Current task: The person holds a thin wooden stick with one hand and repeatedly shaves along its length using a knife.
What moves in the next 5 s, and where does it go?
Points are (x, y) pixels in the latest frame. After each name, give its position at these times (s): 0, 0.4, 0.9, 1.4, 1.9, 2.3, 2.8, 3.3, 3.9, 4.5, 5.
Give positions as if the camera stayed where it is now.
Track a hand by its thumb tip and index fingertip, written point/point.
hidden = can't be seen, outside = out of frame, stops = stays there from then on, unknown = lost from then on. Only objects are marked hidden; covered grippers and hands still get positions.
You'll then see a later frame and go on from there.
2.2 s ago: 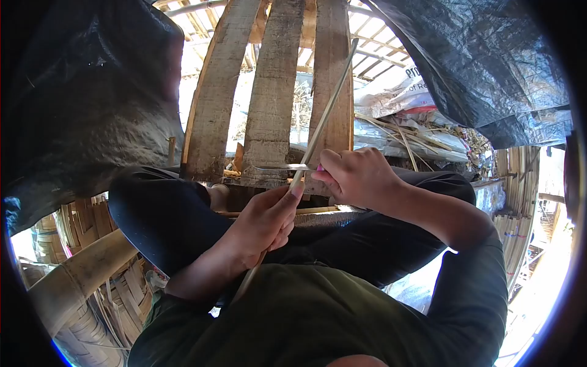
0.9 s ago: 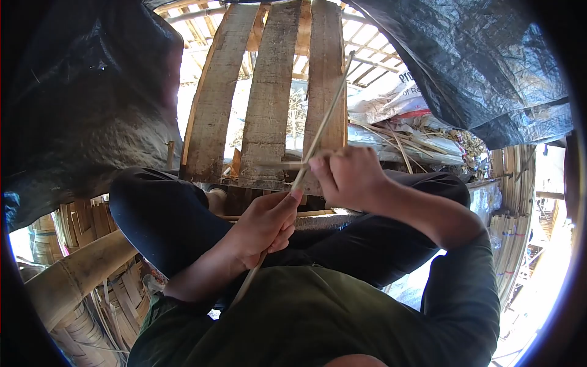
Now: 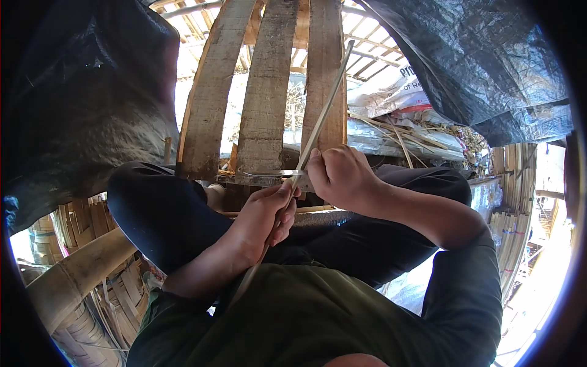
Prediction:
knife with pink handle: (303, 173) (304, 170) (321, 135) (304, 160) (331, 118) (342, 112) (335, 113) (323, 143) (349, 108) (305, 172) (308, 167)
right hand: (312, 158)/(331, 177) (312, 153)/(331, 174) (327, 128)/(341, 140) (313, 152)/(334, 165) (341, 112)/(356, 129) (349, 105)/(361, 122) (342, 112)/(351, 120) (333, 133)/(349, 147) (353, 94)/(372, 117) (309, 172)/(327, 181) (317, 154)/(335, 172)

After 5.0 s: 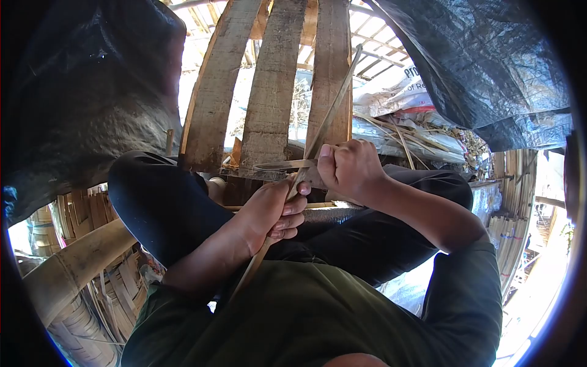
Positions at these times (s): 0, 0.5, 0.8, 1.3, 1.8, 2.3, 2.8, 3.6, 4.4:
thin bamboo stick: (303, 171) (305, 170) (306, 171) (313, 180) (297, 167) (295, 163) (304, 167) (303, 156) (303, 169)
knife with pink handle: (314, 163) (313, 163) (330, 133) (351, 108) (353, 96) (371, 79) (406, 62) (313, 152) (334, 118)
left hand: (296, 178)/(304, 195) (296, 178)/(303, 197) (297, 177)/(306, 197) (301, 184)/(311, 206) (285, 175)/(296, 195) (283, 174)/(290, 194) (289, 178)/(303, 198) (287, 167)/(294, 197) (290, 170)/(296, 200)
right hand: (324, 150)/(340, 169) (318, 153)/(342, 172) (332, 126)/(352, 148) (356, 100)/(370, 119) (358, 82)/(357, 119) (364, 89)/(372, 109) (407, 65)/(410, 78) (325, 140)/(339, 157) (340, 111)/(352, 132)

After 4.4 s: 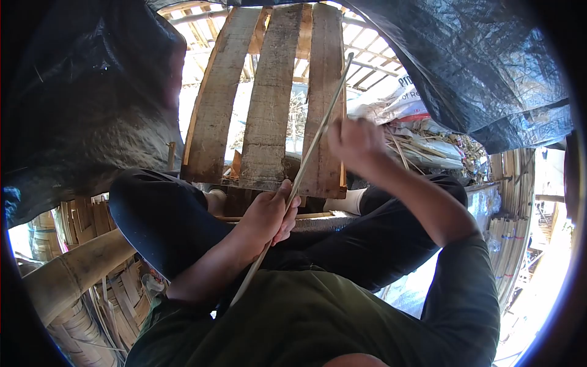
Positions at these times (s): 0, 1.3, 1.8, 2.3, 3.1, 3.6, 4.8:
thin bamboo stick: (299, 178) (302, 183) (303, 190) (305, 188) (263, 155) (270, 155) (278, 153)
knife with pink handle: (328, 129) (346, 101) (360, 103) (360, 104) (348, 103) (349, 116) (351, 91)
left hand: (287, 179)/(293, 207) (290, 186)/(296, 214) (289, 195)/(298, 221) (289, 198)/(297, 224) (244, 178)/(259, 204) (250, 179)/(263, 204) (262, 180)/(270, 201)
right hand: (334, 122)/(346, 142) (353, 97)/(363, 114) (363, 98)/(370, 109) (359, 106)/(370, 110) (351, 102)/(360, 117) (360, 120)/(362, 121) (351, 94)/(362, 107)

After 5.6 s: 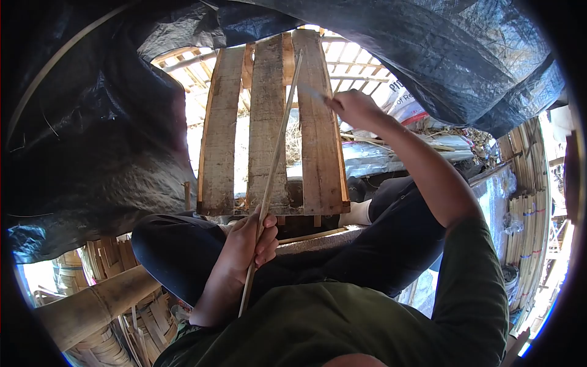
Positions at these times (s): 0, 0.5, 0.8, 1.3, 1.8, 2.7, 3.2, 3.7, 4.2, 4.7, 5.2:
thin bamboo stick: (271, 178) (269, 180) (276, 180) (278, 179) (276, 180) (277, 180) (277, 181) (276, 183) (281, 185) (298, 187) (312, 181)
knife with pink handle: (327, 101) (338, 124) (344, 164) (333, 169) (337, 143) (365, 141) (378, 176) (376, 120) (367, 128) (356, 113) (331, 146)
left hand: (258, 206)/(269, 226) (257, 205)/(268, 226) (263, 206)/(274, 225) (267, 208)/(275, 223) (264, 209)/(274, 224) (267, 211)/(274, 226) (265, 209)/(273, 226) (265, 209)/(273, 226) (267, 206)/(278, 225) (280, 207)/(292, 228) (291, 208)/(303, 224)
right hand: (328, 101)/(342, 111) (341, 127)/(353, 136) (352, 165)/(363, 164) (343, 165)/(349, 168) (340, 148)/(352, 152) (370, 144)/(372, 146) (387, 175)/(391, 172) (382, 122)/(383, 118) (372, 127)/(374, 127) (358, 121)/(361, 123) (331, 157)/(337, 149)

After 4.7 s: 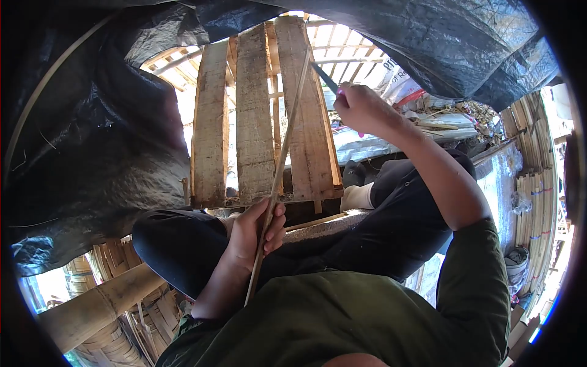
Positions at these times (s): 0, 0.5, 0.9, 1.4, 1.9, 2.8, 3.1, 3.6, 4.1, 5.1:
thin bamboo stick: (280, 172) (295, 164) (302, 162) (297, 160) (287, 164) (260, 154) (263, 162) (259, 159) (267, 147) (265, 154)
knife with pink handle: (338, 91) (314, 127) (322, 95) (302, 113) (279, 106) (272, 69) (269, 84) (277, 100) (280, 133) (289, 145)
left hand: (264, 193)/(278, 214) (276, 193)/(289, 209) (286, 189)/(298, 206) (292, 181)/(298, 197) (289, 169)/(295, 186) (259, 137)/(268, 151) (260, 141)/(281, 155) (256, 154)/(269, 176) (261, 152)/(272, 175) (265, 166)/(260, 196)
right hand: (340, 99)/(345, 101) (313, 139)/(320, 130) (317, 104)/(332, 116) (302, 123)/(315, 135) (294, 121)/(290, 119) (277, 80)/(282, 84) (278, 96)/(289, 98) (282, 99)/(302, 106) (285, 126)/(293, 125) (305, 124)/(311, 129)

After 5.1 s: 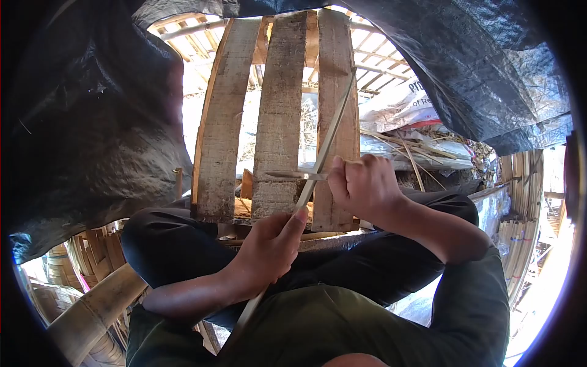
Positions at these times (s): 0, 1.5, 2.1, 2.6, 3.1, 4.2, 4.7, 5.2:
thin bamboo stick: (305, 195) (300, 207) (297, 207) (298, 209) (294, 206) (290, 214) stops
knife with pink handle: (324, 177) (325, 158) (353, 116) (333, 135) (321, 172) (351, 110) (337, 137) (359, 100)
left hand: (305, 210)/(293, 242) (302, 217)/(293, 249) (298, 218)/(289, 245) (298, 221)/(289, 250) (296, 218)/(287, 249) (293, 224)/(281, 249) (292, 225)/(285, 252) (293, 229)/(280, 254)
right hand: (348, 158)/(352, 165) (334, 141)/(355, 156) (355, 106)/(368, 124) (341, 121)/(359, 134) (331, 181)/(343, 176) (348, 116)/(361, 117) (343, 136)/(352, 129) (360, 104)/(370, 106)

